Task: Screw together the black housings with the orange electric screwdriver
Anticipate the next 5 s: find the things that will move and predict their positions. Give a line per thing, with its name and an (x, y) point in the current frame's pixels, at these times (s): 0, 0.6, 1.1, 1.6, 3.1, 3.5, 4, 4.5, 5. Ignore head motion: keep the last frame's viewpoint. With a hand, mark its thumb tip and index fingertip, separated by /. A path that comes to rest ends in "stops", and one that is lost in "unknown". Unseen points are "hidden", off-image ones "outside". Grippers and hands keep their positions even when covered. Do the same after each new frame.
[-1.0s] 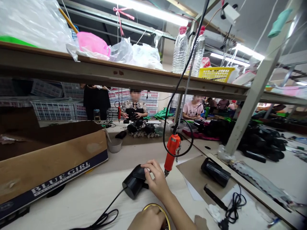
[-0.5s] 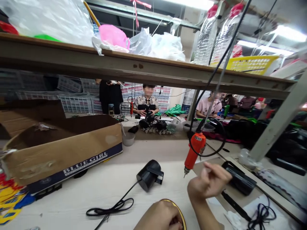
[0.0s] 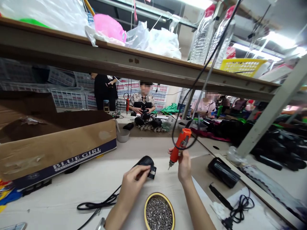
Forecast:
orange electric screwdriver: (180, 146) (183, 156) (186, 161) (182, 161) (185, 152) (183, 151) (182, 151) (185, 152) (191, 152)
yellow bowl of screws: (159, 213) (159, 213) (159, 213) (159, 213) (158, 192) (163, 200) (163, 191) (161, 182) (161, 182)
left hand: (148, 171)/(151, 169) (159, 185)/(158, 188) (159, 186)/(155, 189) (159, 186)/(158, 189) (164, 203)/(151, 173) (169, 215)/(157, 182) (165, 205)/(151, 173) (143, 181)/(145, 174) (142, 177)/(144, 161)
right hand: (183, 148)/(174, 147) (173, 155)/(173, 150) (174, 161)/(173, 153) (170, 161)/(168, 155) (175, 151)/(177, 148) (174, 152)/(175, 149) (173, 152)/(175, 147) (175, 152)/(177, 148) (180, 151)/(181, 148)

